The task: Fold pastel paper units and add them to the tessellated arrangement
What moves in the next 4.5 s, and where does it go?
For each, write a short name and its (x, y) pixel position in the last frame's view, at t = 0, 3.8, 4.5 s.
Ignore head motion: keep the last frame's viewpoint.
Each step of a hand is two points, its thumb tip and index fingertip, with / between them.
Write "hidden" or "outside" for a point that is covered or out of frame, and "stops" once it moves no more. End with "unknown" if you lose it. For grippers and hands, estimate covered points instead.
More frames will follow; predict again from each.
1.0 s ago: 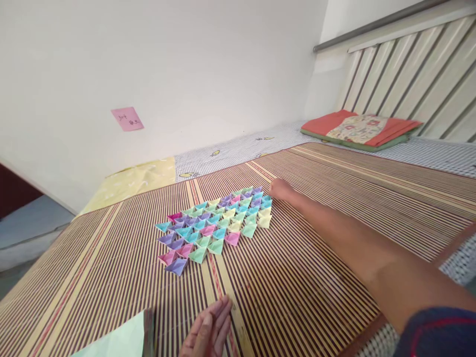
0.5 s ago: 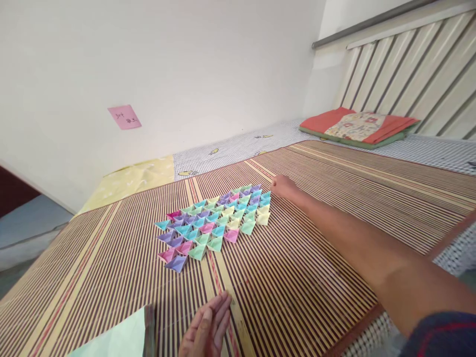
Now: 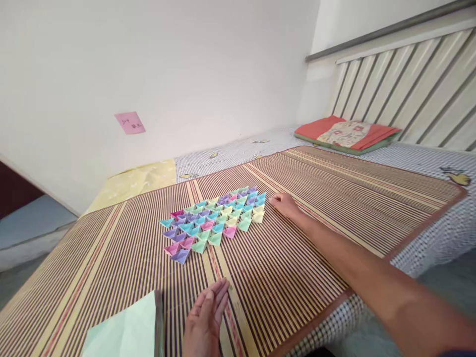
pale green paper sheet: (124, 332) (124, 332) (130, 343)
right hand: (267, 200)/(269, 196) outside outside

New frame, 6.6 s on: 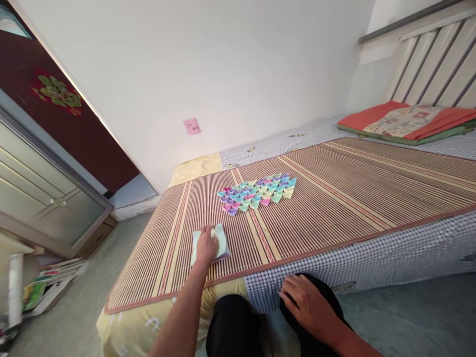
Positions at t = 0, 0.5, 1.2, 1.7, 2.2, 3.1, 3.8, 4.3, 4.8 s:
pale green paper sheet: (208, 244) (208, 245) (208, 246) (207, 243) (192, 240) (262, 285) (260, 287) (253, 286) (252, 286)
left hand: (213, 237)/(215, 227) (214, 236)/(215, 230) (219, 230)/(213, 231) (217, 230)/(212, 229) (185, 233)/(188, 232) (233, 288)/(229, 294) (236, 290)/(225, 290) (257, 292)/(257, 298) (254, 294)/(251, 288)
right hand: (282, 290)/(285, 298) (283, 290)/(286, 299) (283, 290)/(284, 297) (282, 290)/(283, 296) (281, 290)/(285, 302) (283, 279)/(284, 288) (271, 281)/(272, 282) (279, 277)/(279, 272) (277, 293)/(274, 276)

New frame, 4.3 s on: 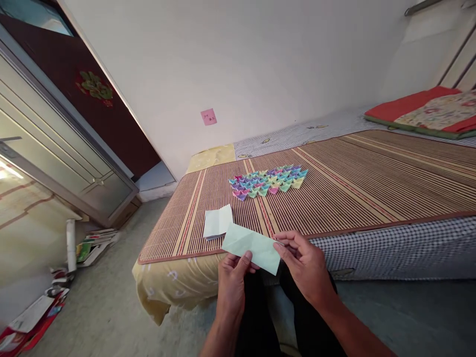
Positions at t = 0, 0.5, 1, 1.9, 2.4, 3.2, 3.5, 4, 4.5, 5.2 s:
pale green paper sheet: (252, 248) (252, 247) (249, 254) (245, 253) (248, 258) (247, 258) (249, 259) (244, 257) (263, 272) (266, 282)
left hand: (254, 250)/(255, 257) (251, 250)/(250, 249) (259, 251)/(255, 238) (258, 252)/(257, 243) (267, 260)/(265, 256) (262, 258)/(262, 253) (260, 257)/(258, 246) (254, 255)/(248, 243) (268, 265)/(271, 265) (272, 272)/(273, 285)
right hand: (273, 241)/(275, 240) (270, 251)/(270, 242) (270, 251)/(267, 255) (271, 254)/(269, 248) (271, 263)/(278, 265) (280, 262)/(280, 265) (280, 259)/(275, 254) (283, 253)/(278, 254) (269, 267)/(257, 251) (272, 268)/(258, 264)

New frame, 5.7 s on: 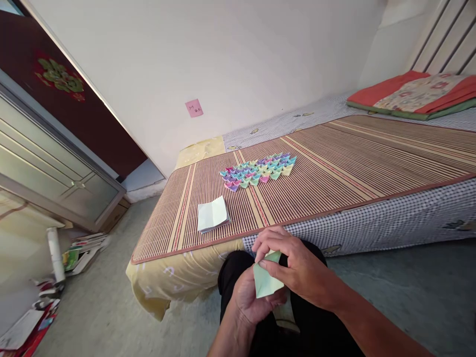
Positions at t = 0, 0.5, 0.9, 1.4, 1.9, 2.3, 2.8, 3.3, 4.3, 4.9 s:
pale green paper sheet: (267, 276) (264, 277) (265, 280) (266, 282) (250, 252) (240, 247) (240, 251) (243, 250) (248, 247) (252, 245)
left hand: (271, 260)/(275, 270) (273, 264)/(268, 277) (273, 262)/(272, 276) (274, 260)/(275, 274) (251, 247)/(255, 250) (249, 249)/(251, 259) (247, 249)/(250, 263) (236, 241)/(231, 229) (243, 241)/(237, 227) (262, 248)/(255, 235)
right hand: (268, 262)/(262, 269) (269, 265)/(260, 270) (267, 274)/(263, 278) (260, 276)/(265, 281) (271, 257)/(274, 267) (259, 252)/(259, 246) (265, 242)/(266, 239) (276, 243)/(264, 230) (267, 254)/(265, 260) (271, 243)/(274, 242)

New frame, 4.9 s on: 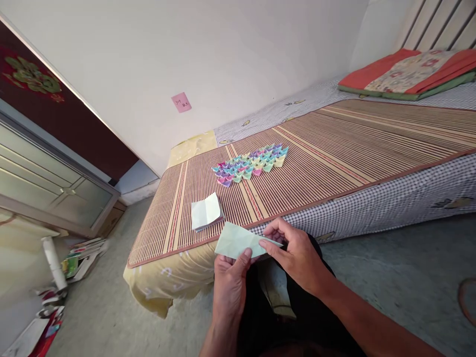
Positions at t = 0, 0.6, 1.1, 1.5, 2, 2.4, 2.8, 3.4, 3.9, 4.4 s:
pale green paper sheet: (242, 243) (249, 246) (261, 259) (242, 245) (252, 249) (253, 251) (270, 266) (261, 255) (267, 264) (267, 266)
left hand: (253, 246)/(246, 232) (237, 242)/(239, 238) (258, 261)/(253, 265) (246, 250)/(223, 231) (260, 253)/(260, 248) (264, 255)/(262, 244) (274, 260)/(277, 262) (259, 252)/(260, 246) (264, 261)/(268, 253) (264, 262)/(268, 254)
right hand: (262, 240)/(265, 238) (260, 240)/(263, 248) (267, 249)/(263, 253) (255, 253)/(267, 266) (259, 249)/(267, 257) (261, 247)/(264, 257) (254, 240)/(252, 249) (261, 247)/(254, 244) (257, 245)/(258, 252) (257, 244)/(259, 251)

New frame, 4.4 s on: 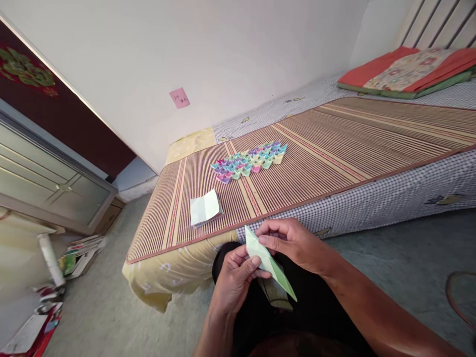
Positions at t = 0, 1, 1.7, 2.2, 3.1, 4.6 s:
pale green paper sheet: (266, 260) (255, 245) (241, 244) (241, 241) (239, 245) (259, 249)
left hand: (263, 256)/(267, 248) (247, 241)/(245, 227) (247, 242)/(243, 244) unknown
right hand: (256, 238)/(257, 246) (262, 232)/(252, 234) (254, 243)/(250, 252) (256, 240)/(249, 246) (254, 243)/(246, 250) (252, 238)/(257, 241)

